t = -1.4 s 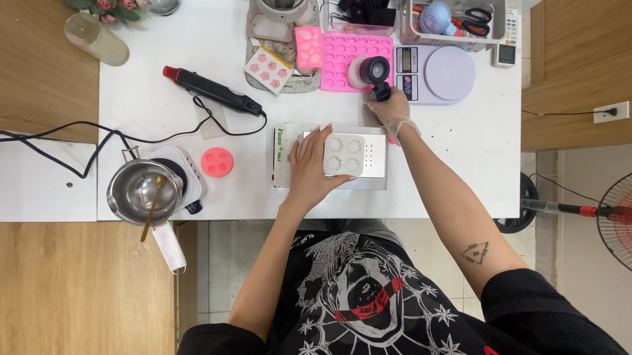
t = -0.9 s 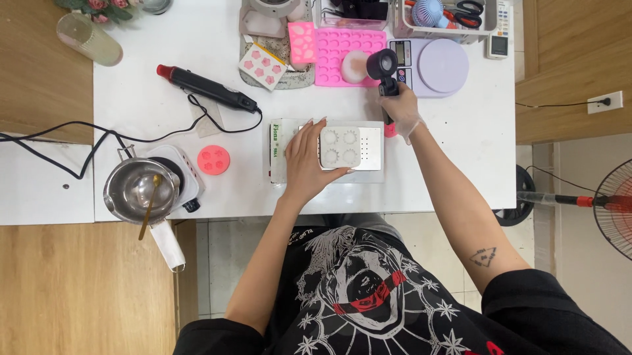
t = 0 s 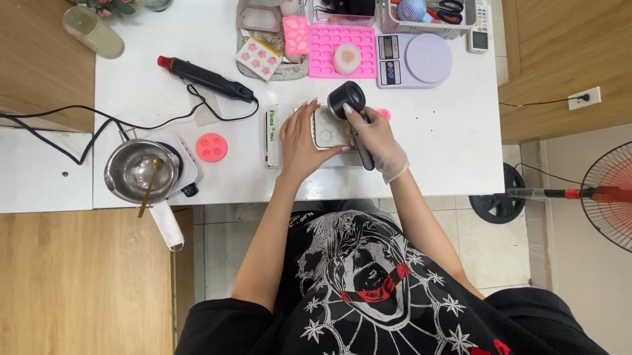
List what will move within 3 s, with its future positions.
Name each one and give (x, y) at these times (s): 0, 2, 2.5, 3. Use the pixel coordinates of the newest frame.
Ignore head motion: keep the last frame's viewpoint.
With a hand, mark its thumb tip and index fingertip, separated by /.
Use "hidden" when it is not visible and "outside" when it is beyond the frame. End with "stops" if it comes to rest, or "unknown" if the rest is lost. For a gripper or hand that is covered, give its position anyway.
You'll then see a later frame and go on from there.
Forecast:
right hand: (345, 110)/(345, 119) (355, 98)/(346, 118) stops

